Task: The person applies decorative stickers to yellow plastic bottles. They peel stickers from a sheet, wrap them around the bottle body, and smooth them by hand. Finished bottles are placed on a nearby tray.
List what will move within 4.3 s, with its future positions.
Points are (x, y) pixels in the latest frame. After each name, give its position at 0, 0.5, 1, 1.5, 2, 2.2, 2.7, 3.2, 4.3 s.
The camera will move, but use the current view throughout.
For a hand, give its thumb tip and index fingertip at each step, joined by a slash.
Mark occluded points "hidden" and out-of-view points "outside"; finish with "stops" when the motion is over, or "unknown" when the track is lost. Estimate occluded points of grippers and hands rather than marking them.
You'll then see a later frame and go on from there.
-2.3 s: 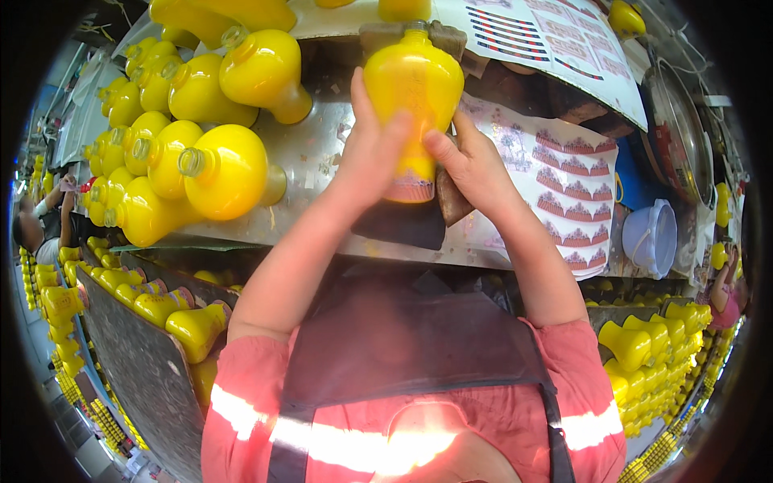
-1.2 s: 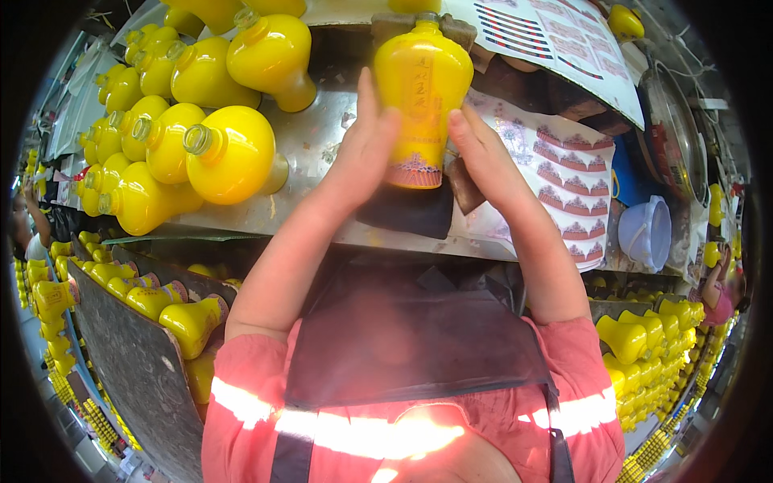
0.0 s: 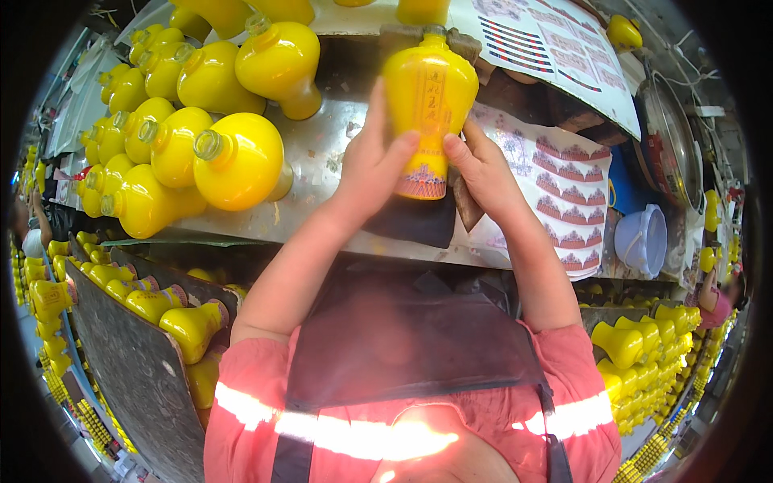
flat brown scraper: (467, 204) (473, 205) (477, 204) (478, 118) (454, 73) (456, 54) (435, 125) (451, 40) (534, 258)
left hand: (413, 135)/(378, 85) (398, 131)/(380, 82) (397, 138)/(378, 85) (398, 136)/(377, 86) (436, 102)/(391, 48) (443, 93)/(402, 46) (404, 50)/(412, 49) (363, 71)/(406, 74) (427, 112)/(377, 61)
right hand: (444, 138)/(443, 109) (445, 144)/(440, 110) (454, 144)/(441, 129) (480, 122)/(493, 105) (467, 64)/(477, 41) (467, 31)/(466, 18) (454, 130)/(441, 118) (459, 37)/(457, 22) (529, 213)/(526, 202)

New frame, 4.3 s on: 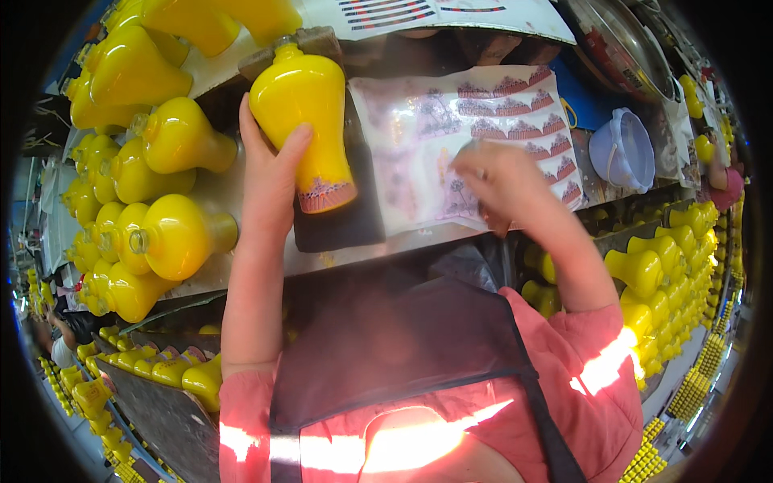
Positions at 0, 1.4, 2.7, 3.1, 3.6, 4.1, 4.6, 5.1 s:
flat brown scraper: (494, 217) hidden hidden (379, 139) (380, 140) (409, 158) (389, 178) (382, 184)
purple lotus flower decal: (457, 193) (466, 194) (327, 121) (326, 117) (316, 118) (328, 114) (323, 113) (314, 117)
left hand: (306, 124)/(257, 94) (315, 125)/(268, 93) (283, 102)/(269, 78) (281, 83)/(278, 69) (272, 130)/(266, 93) (275, 144)/(270, 100) (302, 140)/(271, 103) (317, 141)/(252, 98)
right hand: (472, 172)/(465, 161) (478, 233)/(468, 216) (343, 190)/(334, 168) (318, 72)/(323, 54) (328, 77)/(310, 51) (342, 99)/(357, 47) (336, 118)/(355, 58) (329, 134)/(358, 65)

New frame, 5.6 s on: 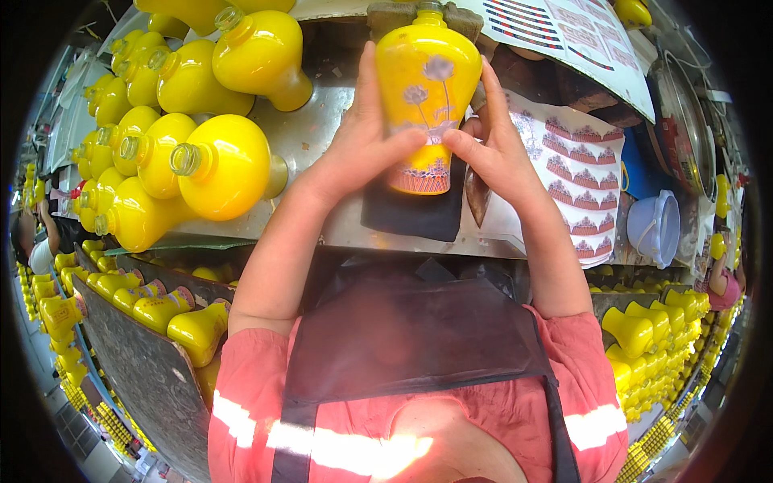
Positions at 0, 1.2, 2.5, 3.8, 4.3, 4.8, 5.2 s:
flat brown scraper: (477, 191) (467, 186) (472, 187) (477, 177) (479, 165) (482, 150) (498, 148)
left hand: (421, 133)/(365, 45) (435, 112)/(427, 44) (421, 112)/(383, 27) (437, 127)/(378, 34) (446, 126)/(393, 38) (449, 126)/(405, 38) (452, 132)/(437, 59)
right hand: (445, 131)/(481, 64) (443, 106)/(478, 61) (440, 126)/(475, 61) (452, 104)/(480, 49) (445, 94)/(424, 41) (453, 100)/(426, 51) (456, 102)/(433, 35)

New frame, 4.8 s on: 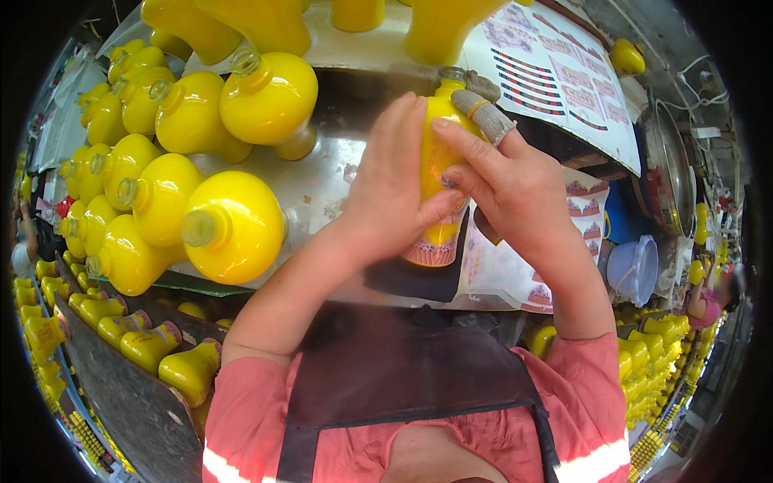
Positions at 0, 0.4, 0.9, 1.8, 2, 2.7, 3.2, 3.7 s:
flat brown scraper: (487, 225) (501, 222) (494, 225) (498, 212) (501, 212) (498, 131) (516, 156) (492, 159)
left hand: (453, 193)/(423, 105) (456, 199)/(455, 133) (440, 116)/(425, 99) (436, 129)/(432, 97) (432, 127)/(433, 93) (462, 164)/(431, 90) (450, 113)/(439, 93) (435, 102)/(431, 93)
right hand: (462, 172)/(444, 123) (464, 173)/(451, 105) (464, 157)/(470, 102) (468, 156)/(455, 116) (469, 158)/(458, 113) (504, 98)/(501, 84) (503, 140)/(504, 128) (506, 142)/(521, 115)

